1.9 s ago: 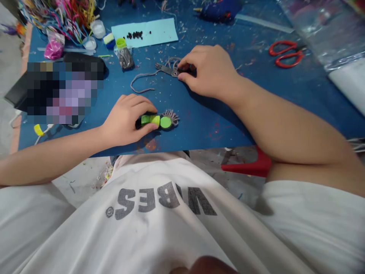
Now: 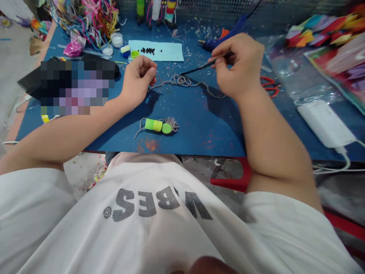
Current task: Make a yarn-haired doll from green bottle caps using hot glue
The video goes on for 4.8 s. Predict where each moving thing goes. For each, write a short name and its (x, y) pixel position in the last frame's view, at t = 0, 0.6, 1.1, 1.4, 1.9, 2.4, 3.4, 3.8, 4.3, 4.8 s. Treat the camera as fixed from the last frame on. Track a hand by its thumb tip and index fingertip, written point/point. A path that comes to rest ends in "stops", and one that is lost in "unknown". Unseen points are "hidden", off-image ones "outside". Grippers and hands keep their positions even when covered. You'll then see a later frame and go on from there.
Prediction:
dark metal blade: (202, 66) (213, 64) (204, 72) (206, 57) (184, 79) (210, 58) (187, 55) (179, 76) (177, 75) (170, 76)
long gray yarn strand: (180, 80) (180, 80) (180, 80) (178, 80) (171, 85) (170, 87) (180, 80) (178, 82) (171, 83) (170, 86)
left hand: (156, 69)/(152, 70) (158, 68)/(152, 71) (160, 72)/(154, 71) (166, 80)/(162, 72) (173, 88)/(170, 80) (177, 91)/(169, 94) (159, 70)/(154, 81) (161, 73)/(154, 82) (164, 73)/(154, 83) (171, 78)/(156, 90)
right hand: (210, 60)/(206, 59) (213, 67)/(212, 66) (221, 72)/(212, 75) (184, 84)/(192, 76) (160, 95)/(172, 94) (165, 78)/(171, 84) (182, 71)/(190, 73) (177, 83)/(187, 83) (172, 82)/(178, 86) (169, 83)/(176, 90)

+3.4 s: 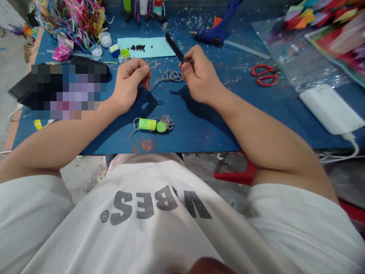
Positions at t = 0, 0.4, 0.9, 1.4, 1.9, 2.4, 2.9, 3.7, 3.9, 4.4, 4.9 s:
green bottle-cap doll with gray hair: (155, 125) (155, 125) (155, 125) (155, 125) (155, 125) (155, 125) (155, 125) (158, 106) stops
dark metal blade: (177, 50) (170, 73) (167, 72) (159, 74) (201, 43) (195, 54) (187, 69) stops
long gray yarn strand: (171, 76) (169, 79) (162, 81) (162, 84) (174, 76) stops
short gray yarn piece: hidden hidden hidden hidden hidden (163, 74) (181, 73) (177, 106) (172, 106) stops
left hand: (149, 68)/(146, 80) (151, 71)/(146, 81) (154, 71)/(145, 82) (162, 75)/(149, 89) (158, 74)/(147, 87) (160, 76)/(162, 85) (152, 84)/(158, 71) (158, 117)/(157, 108) stops
right hand: (173, 67)/(183, 68) (169, 80)/(180, 79) (163, 80)/(171, 82) (160, 81)/(168, 87) (202, 46)/(201, 56) (160, 81)/(160, 76) (182, 64)/(178, 72) (177, 110)/(185, 110) (170, 113)/(178, 113) (167, 115)/(175, 110) (165, 114)/(173, 107)

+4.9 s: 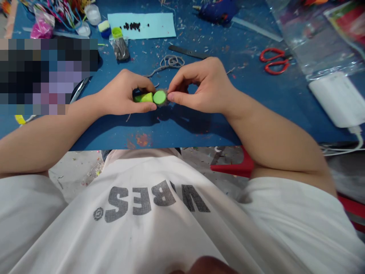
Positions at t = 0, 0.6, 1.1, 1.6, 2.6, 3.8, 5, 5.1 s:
green bottle-cap doll with gray hair: (155, 97) (155, 94) (155, 95) (154, 95) (156, 97) (155, 109) stops
dark metal blade: (188, 52) (188, 52) (188, 52) (188, 52) (188, 52) (184, 53) (180, 34) (174, 46)
long gray yarn strand: (172, 62) (172, 62) (172, 62) (172, 62) (172, 62) (172, 62) (165, 62) (161, 65)
left hand: (153, 110)/(154, 100) (155, 105)/(155, 97) (157, 105)/(157, 98) (155, 106)/(155, 96) (158, 106)/(158, 96) (148, 87)/(152, 85) (155, 65)/(148, 58) (157, 68)/(149, 61)
right hand: (161, 106)/(170, 98) (160, 99)/(168, 94) (161, 101)/(168, 97) (158, 101)/(168, 94) (163, 97)/(169, 92) (192, 57)/(186, 46) (180, 41)/(179, 50) (161, 63)/(166, 62)

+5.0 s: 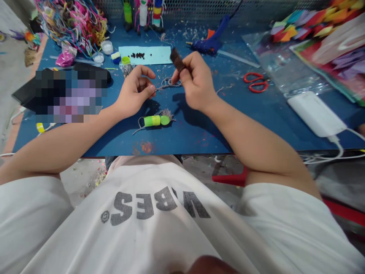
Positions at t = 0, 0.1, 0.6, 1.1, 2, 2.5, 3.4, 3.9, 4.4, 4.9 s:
dark metal blade: (179, 63) (174, 72) (173, 79) (183, 80) (181, 74) (175, 78) (166, 84) (215, 29) (177, 68) (183, 66)
long gray yarn strand: (167, 83) (163, 85) (161, 89) (164, 87) (163, 87) (167, 85) (159, 95) (164, 87) stops
short gray yarn piece: hidden hidden hidden hidden hidden hidden hidden (157, 82) (161, 87) (165, 82)
left hand: (159, 85)/(152, 80) (160, 87)/(153, 82) (166, 93)/(159, 92) (163, 98)/(158, 99) (168, 92)/(159, 101) (157, 75)/(149, 91) (159, 78)/(149, 94) (161, 85)/(151, 98) (157, 92)/(154, 100) (149, 88)/(152, 75)
right hand: (179, 69)/(178, 74) (164, 84)/(167, 83) (156, 90)/(164, 93) (161, 92)/(172, 91) (161, 82)/(167, 88) (169, 81)/(179, 86) (162, 92)/(169, 90) (199, 51)/(195, 64) (161, 82)/(168, 88) (165, 81)/(168, 85)

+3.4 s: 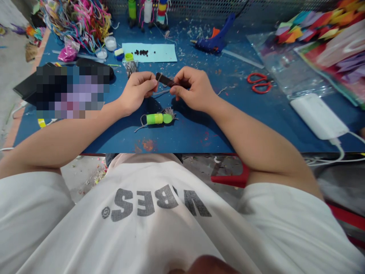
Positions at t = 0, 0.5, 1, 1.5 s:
dark metal blade: (169, 81) (223, 25) (182, 65) (189, 62)
long gray yarn strand: (163, 92) (167, 84) stops
short gray yarn piece: hidden (160, 79) (165, 84) (168, 79)
left hand: (163, 74)/(152, 91) (164, 82)/(154, 95) (160, 89)/(157, 97) (152, 85)/(155, 72)
right hand: (165, 89)/(172, 87) (205, 47)/(200, 62) (165, 79)/(171, 86) (169, 77)/(171, 83)

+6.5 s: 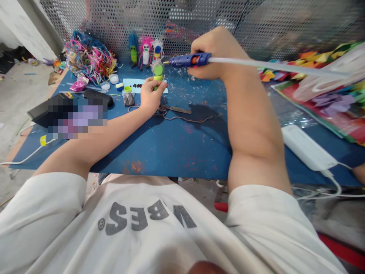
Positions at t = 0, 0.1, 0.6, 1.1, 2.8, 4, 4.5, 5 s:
green bottle-cap doll with gray hair: (158, 74) (158, 74) (159, 74) (159, 75) hidden (144, 113) (146, 115) (147, 119)
blue hot glue gun: (190, 60) (190, 61) (190, 62) (190, 62) (207, 46) (195, 78) stops
right hand: (191, 73)/(193, 68) (191, 72)/(193, 68) (190, 73)/(193, 69) (191, 73)/(193, 70) (203, 58)/(211, 56) (142, 132)/(138, 130) (163, 123)/(161, 121) (161, 120)/(161, 117)

